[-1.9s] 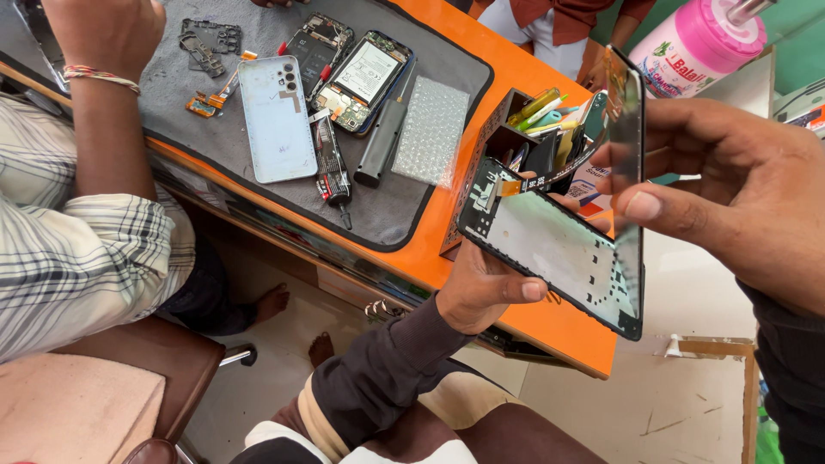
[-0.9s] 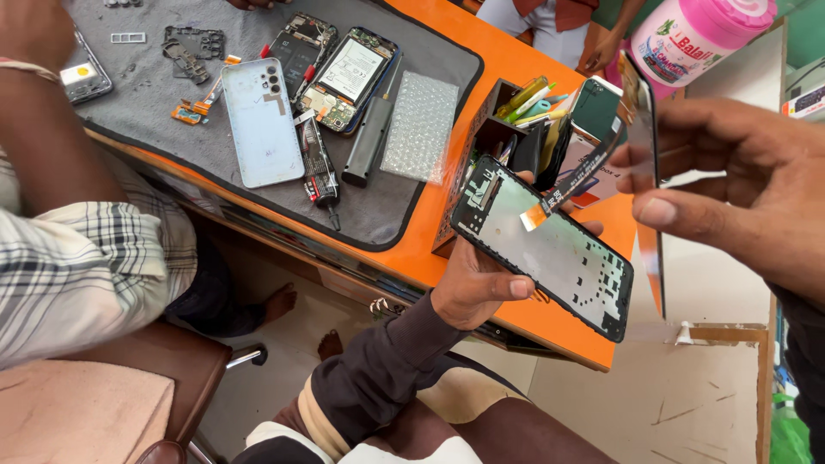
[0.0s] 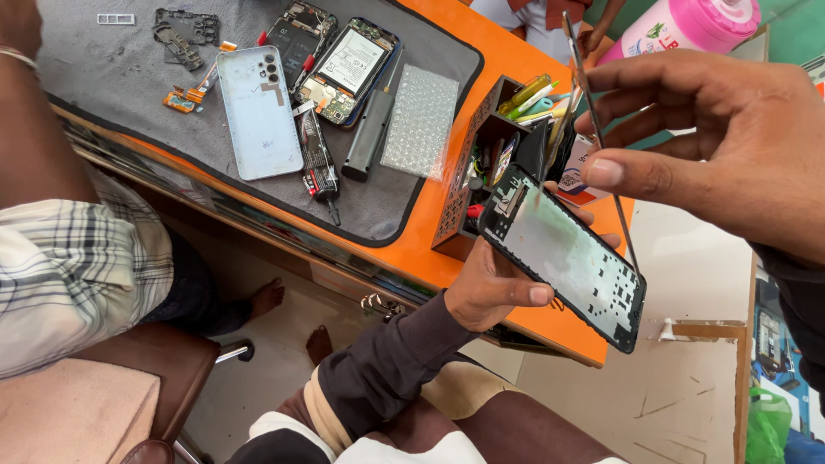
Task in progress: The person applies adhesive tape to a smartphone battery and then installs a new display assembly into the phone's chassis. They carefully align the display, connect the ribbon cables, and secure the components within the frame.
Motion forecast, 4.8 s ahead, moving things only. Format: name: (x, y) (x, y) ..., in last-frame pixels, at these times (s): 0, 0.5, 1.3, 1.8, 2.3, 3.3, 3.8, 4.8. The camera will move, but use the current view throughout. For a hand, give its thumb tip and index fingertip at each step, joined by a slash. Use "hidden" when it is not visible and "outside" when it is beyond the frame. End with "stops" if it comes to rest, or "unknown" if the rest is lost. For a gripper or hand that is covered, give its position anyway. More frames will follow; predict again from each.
phone display panel with ribbon cable: (601, 144) (593, 145) (592, 144) (598, 150) (593, 159) (587, 151) (581, 146) (588, 182)
left hand: (550, 294)/(562, 198) (545, 295)/(556, 196) (545, 295)/(557, 196) (548, 295)/(562, 200) (552, 293)/(558, 215) (555, 295)/(565, 209) (555, 295)/(567, 214) (551, 288)/(548, 193)
right hand: (598, 170)/(601, 78) (584, 171)/(586, 80) (578, 181)/(589, 87) (579, 188)/(606, 92) (569, 208)/(607, 93) (569, 199)/(601, 86) (563, 194)/(594, 84) (569, 224)/(591, 118)

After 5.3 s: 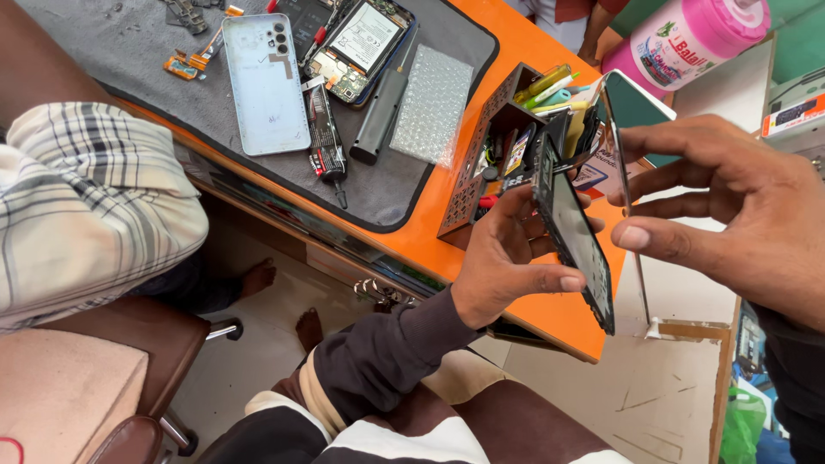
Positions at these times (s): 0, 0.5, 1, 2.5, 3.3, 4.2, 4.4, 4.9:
black phone chassis frame with silver plate: (572, 235) (573, 225) (575, 223) (422, 167) hidden hidden hidden (540, 176)
phone display panel with ribbon cable: (627, 204) (640, 205) (624, 216) (790, 208) (687, 236) (728, 246) (721, 248) (704, 226)
left hand: (577, 283)/(563, 187) (584, 276)/(566, 177) (580, 271)/(564, 179) (430, 134)/(423, 151) (642, 181)/(667, 125) (726, 154)/outside (720, 161)/outside (717, 169)/(744, 149)
right hand: (620, 232)/(624, 142) (646, 216)/(626, 148) (618, 234)/(620, 148) outside/(756, 151) (783, 237)/(655, 181) (773, 264)/(650, 164) (764, 264)/(648, 167) (720, 254)/(675, 168)

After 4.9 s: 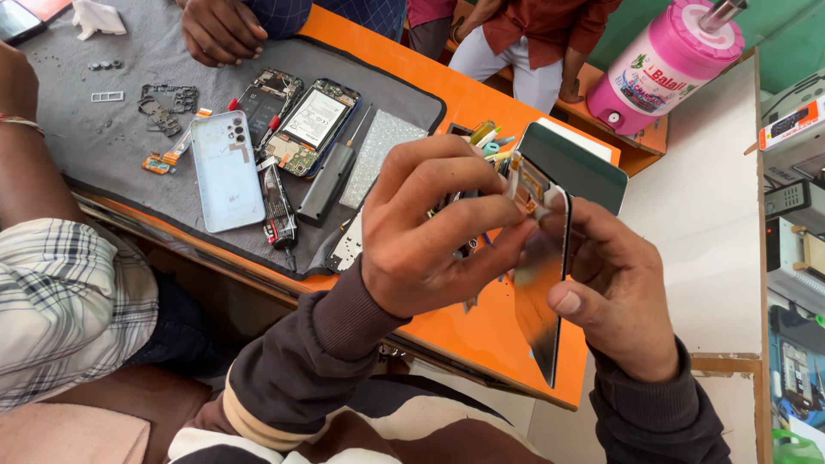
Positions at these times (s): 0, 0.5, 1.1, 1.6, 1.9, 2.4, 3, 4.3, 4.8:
black phone chassis frame with silver plate: (353, 241) (383, 220) (391, 226) (390, 228) (390, 231) (337, 240) (354, 277) (373, 302) (358, 284)
phone display panel with ribbon cable: (540, 264) (613, 245) (620, 254) (622, 258) (616, 262) (593, 212) (394, 160) (401, 176) (422, 197)
left hand: (527, 214)/(517, 201) (380, 228)/(360, 203) (387, 204)/(353, 168) (395, 198)/(369, 224) (399, 206)/(379, 208) (283, 214)/(346, 195) (294, 279)/(366, 201) (314, 309)/(398, 212) (311, 308)/(376, 212)
right hand: (561, 290)/(549, 204) (629, 272)/(603, 213) (647, 272)/(607, 223) (653, 272)/(608, 230) (651, 275)/(605, 240) (643, 222)/(574, 165) (374, 168)/(386, 68) (372, 168)/(385, 82) (398, 195)/(408, 108)

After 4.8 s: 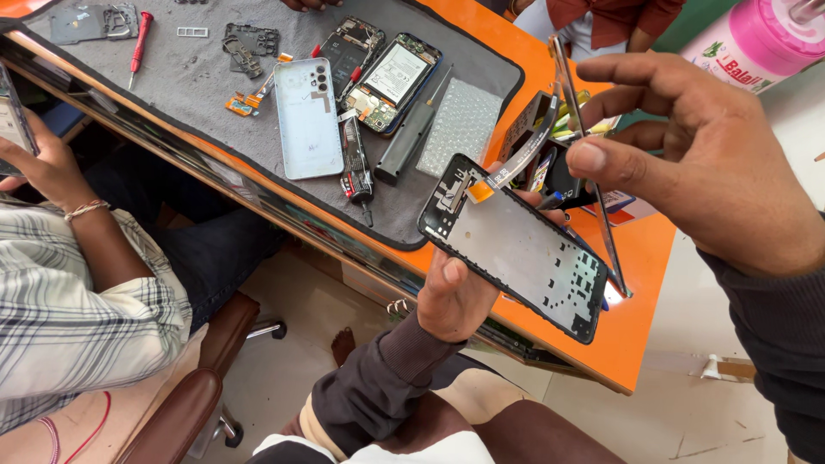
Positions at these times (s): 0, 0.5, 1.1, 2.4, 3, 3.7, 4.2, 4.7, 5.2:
black phone chassis frame with silver plate: (513, 247) (511, 247) (532, 251) (527, 246) (541, 238) (547, 241) stops
phone display panel with ribbon cable: (590, 168) (604, 175) (596, 159) (556, 185) (571, 223) (565, 222) stops
left hand: (458, 264)/(507, 178) (457, 263)/(497, 165) (496, 277)/(531, 194) (492, 270)/(516, 196) (539, 268)/(533, 201) (541, 254)/(539, 194) stops
right hand: (577, 161)/(588, 71) (591, 171)/(605, 85) (579, 167)/(609, 53) (543, 235)/(574, 90) (570, 253)/(573, 142) (565, 255)/(563, 167) stops

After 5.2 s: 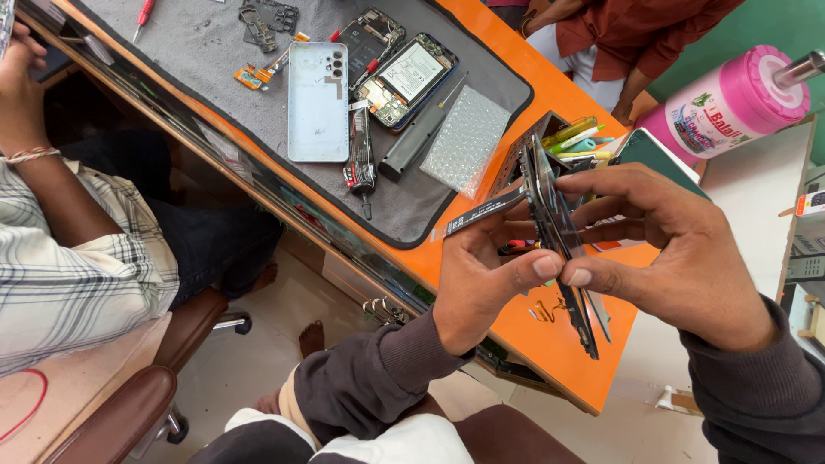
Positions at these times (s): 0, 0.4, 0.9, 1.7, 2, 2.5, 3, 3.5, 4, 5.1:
black phone chassis frame with silver plate: (554, 247) (547, 248) (546, 249) (615, 234) (648, 234) (651, 230) (640, 236) (640, 240) (637, 234) (639, 232)
phone display panel with ribbon cable: (567, 236) (568, 238) (568, 241) (648, 213) (652, 216) (660, 222) (668, 228) (656, 234) (645, 233) (655, 224)
left hand: (554, 261)/(548, 205) (548, 268)/(543, 209) (548, 278)/(539, 198) (624, 277)/(570, 168) (676, 271)/(592, 166) (687, 270)/(608, 160) (678, 278)/(606, 157) (659, 294)/(618, 166) (647, 303)/(624, 164) (672, 295)/(622, 165)
right hand: (568, 273)/(570, 181) (565, 285)/(568, 187) (563, 296)/(566, 193) (640, 275)/(628, 183) (697, 276)/(651, 186) (696, 288)/(665, 187) (669, 294)/(645, 184) (654, 311)/(644, 201) (648, 315)/(650, 200) (638, 307)/(641, 196)

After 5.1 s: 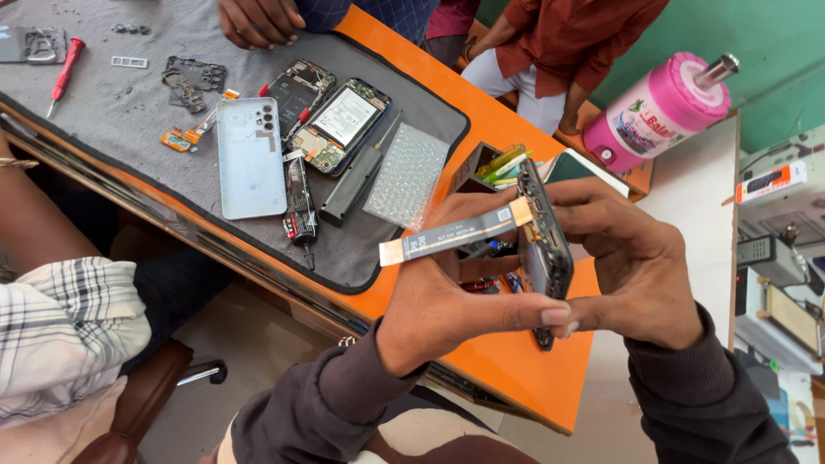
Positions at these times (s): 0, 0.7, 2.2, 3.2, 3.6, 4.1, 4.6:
black phone chassis frame with silver plate: (541, 251) (527, 259) (470, 251) (478, 261) stops
phone display panel with ribbon cable: (554, 242) (536, 256) (478, 237) (486, 252) stops
left hand: (565, 314)/(523, 187) (532, 321)/(524, 194) (419, 206)/(469, 173) (400, 201)/(495, 199) (399, 203)/(495, 198) (395, 208)/(482, 195) (394, 208)/(476, 190)
right hand: (551, 324)/(543, 215) (524, 351)/(562, 211) (537, 384)/(527, 287) (531, 360)/(549, 305) (522, 349)/(548, 296) (510, 344)/(550, 306) (516, 342)/(548, 320)

